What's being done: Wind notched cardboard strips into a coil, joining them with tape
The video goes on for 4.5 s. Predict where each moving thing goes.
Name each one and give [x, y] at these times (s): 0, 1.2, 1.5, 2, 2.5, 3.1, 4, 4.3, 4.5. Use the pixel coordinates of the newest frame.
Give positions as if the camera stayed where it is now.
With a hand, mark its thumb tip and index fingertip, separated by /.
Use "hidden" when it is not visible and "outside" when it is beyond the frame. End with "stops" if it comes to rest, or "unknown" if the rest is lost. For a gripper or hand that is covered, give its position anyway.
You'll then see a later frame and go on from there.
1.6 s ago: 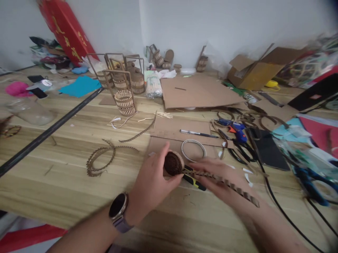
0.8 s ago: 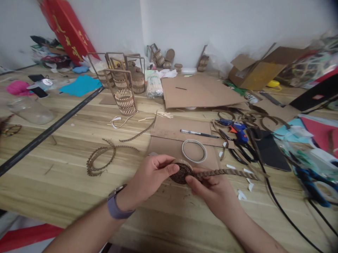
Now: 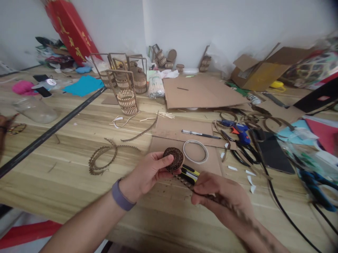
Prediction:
brown cardboard coil: [172, 160] [183, 172] [182, 175] [184, 182] hidden hidden [186, 172] stops
short notched cardboard strip: [224, 202] [232, 176] [224, 172] [205, 186] [216, 183] [219, 179] [202, 169] [208, 162] [205, 162]
left hand: [179, 157]/[178, 160] [186, 177]/[183, 178] [185, 181]/[178, 186] [175, 182]/[178, 186] [187, 172]/[187, 180] [188, 169]/[190, 181] [190, 173]/[190, 178] [192, 174]/[191, 166] [187, 168]/[190, 169]
right hand: [190, 197]/[194, 196] [196, 175]/[197, 174] [194, 176]/[192, 173] [191, 181]/[184, 188] [199, 174]/[190, 175] [200, 171]/[191, 170] [196, 172]/[195, 183] [199, 169]/[203, 185] [198, 170]/[204, 187]

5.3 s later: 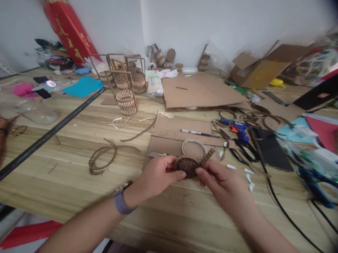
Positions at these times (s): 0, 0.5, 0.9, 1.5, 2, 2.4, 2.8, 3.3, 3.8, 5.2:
brown cardboard coil: [187, 167] [187, 166] [187, 170] [187, 168] [188, 171] [165, 149] [151, 150] [182, 166] [172, 201] [184, 186]
short notched cardboard strip: [207, 157] [206, 156] [202, 165] [197, 167] hidden hidden hidden hidden [178, 216] [195, 198]
white tape roll: [194, 150] [194, 150] [194, 150] [194, 150] [194, 150] [194, 150] [194, 150] [203, 141] [197, 173] [178, 154]
left hand: [186, 175]/[188, 169] [185, 164]/[188, 162] [184, 167]/[181, 176] [184, 167]/[188, 153] [189, 180]/[189, 156] [170, 158]/[172, 137] [155, 159]/[158, 144] [188, 184]/[190, 154] [182, 246]/[192, 201] [186, 200]/[184, 177]
right hand: [198, 166]/[204, 183] [196, 166]/[203, 182] [196, 169]/[203, 186] [197, 171]/[193, 172] [190, 174]/[191, 170] [190, 173]/[189, 165] [205, 159]/[199, 160] [217, 151]/[209, 151] [209, 164]/[203, 166] [198, 163]/[194, 164]

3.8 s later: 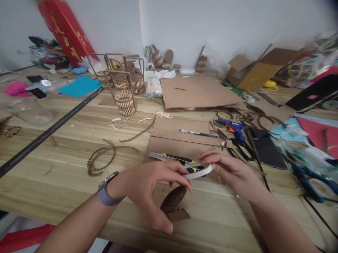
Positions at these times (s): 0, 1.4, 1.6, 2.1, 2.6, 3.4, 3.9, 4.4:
brown cardboard coil: [174, 200] [184, 186] [187, 188] [187, 189] [183, 173] [186, 173] [187, 175] [186, 176]
short notched cardboard strip: [180, 215] [195, 197] [197, 201] [199, 201] [196, 184] hidden hidden hidden
white tape roll: [198, 172] [178, 154] [180, 155] [182, 154] [199, 145] stops
left hand: [185, 244]/[193, 200] [187, 199]/[184, 177] [190, 204]/[187, 179] [190, 204]/[190, 178] [188, 188]/[190, 161] [195, 192]/[197, 161] [194, 195]/[199, 163] [194, 194]/[196, 164]
right hand: [209, 163]/[202, 165] [198, 163]/[193, 163] [199, 163]/[195, 165] [204, 162]/[200, 147] [210, 159]/[206, 147] [201, 173]/[197, 170] [198, 175]/[197, 170] [194, 176]/[195, 170]

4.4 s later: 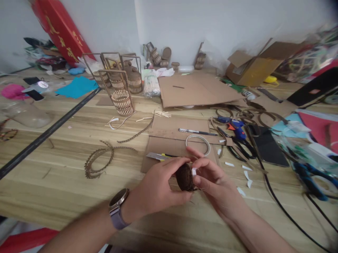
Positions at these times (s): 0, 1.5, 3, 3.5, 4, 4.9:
brown cardboard coil: [185, 177] [179, 167] [181, 170] [179, 167] [181, 170] [179, 170]
small piece of white tape: [194, 171] [186, 164] [185, 162] [185, 162] [185, 163] [235, 148]
left hand: [193, 195]/[195, 164] [179, 175]/[183, 152] [177, 176]/[184, 156] [175, 174]/[179, 154] [177, 177]/[181, 157] [176, 177]/[182, 157]
right hand: [192, 177]/[194, 170] [192, 174]/[188, 175] [193, 172]/[187, 175] [193, 173]/[187, 176] [192, 174]/[190, 179] [240, 149]/[239, 148]

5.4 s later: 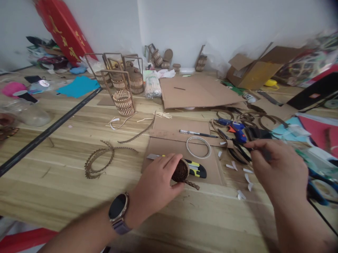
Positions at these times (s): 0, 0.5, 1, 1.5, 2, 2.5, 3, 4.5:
brown cardboard coil: [180, 171] [178, 168] [183, 173] [184, 176] [185, 177] [182, 175] [139, 150] [185, 211]
long curled notched cardboard strip: [97, 162] [97, 162] [97, 162] [97, 162] [97, 162] [97, 162] [97, 162] [229, 175]
left hand: [177, 178]/[183, 157] [178, 178]/[181, 154] [182, 181]/[189, 161] [185, 184]/[191, 163] [182, 182]/[191, 164] [196, 191]/[192, 162] [143, 156]/[143, 149] outside/[209, 203]
right hand: [256, 148]/[245, 147] [204, 182]/[204, 183] [201, 177]/[197, 181] [199, 176]/[197, 181] [196, 174]/[204, 185] [193, 175]/[202, 184] [190, 181]/[193, 186] [214, 201]/[208, 184]

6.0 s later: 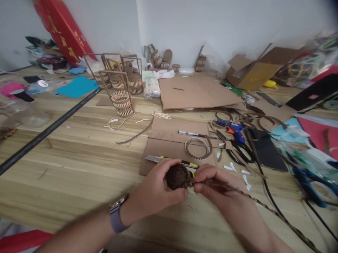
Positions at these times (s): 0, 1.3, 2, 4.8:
brown cardboard coil: [177, 178] [176, 179] [178, 185] [188, 166]
long curled notched cardboard strip: [259, 202] [263, 192] [255, 196] [261, 194]
left hand: [188, 192]/[183, 162] [178, 188]/[180, 163] [180, 194]/[187, 167] unknown
right hand: [193, 184]/[196, 184] [184, 187]/[192, 183] [189, 184]/[187, 180] [198, 166]/[198, 182]

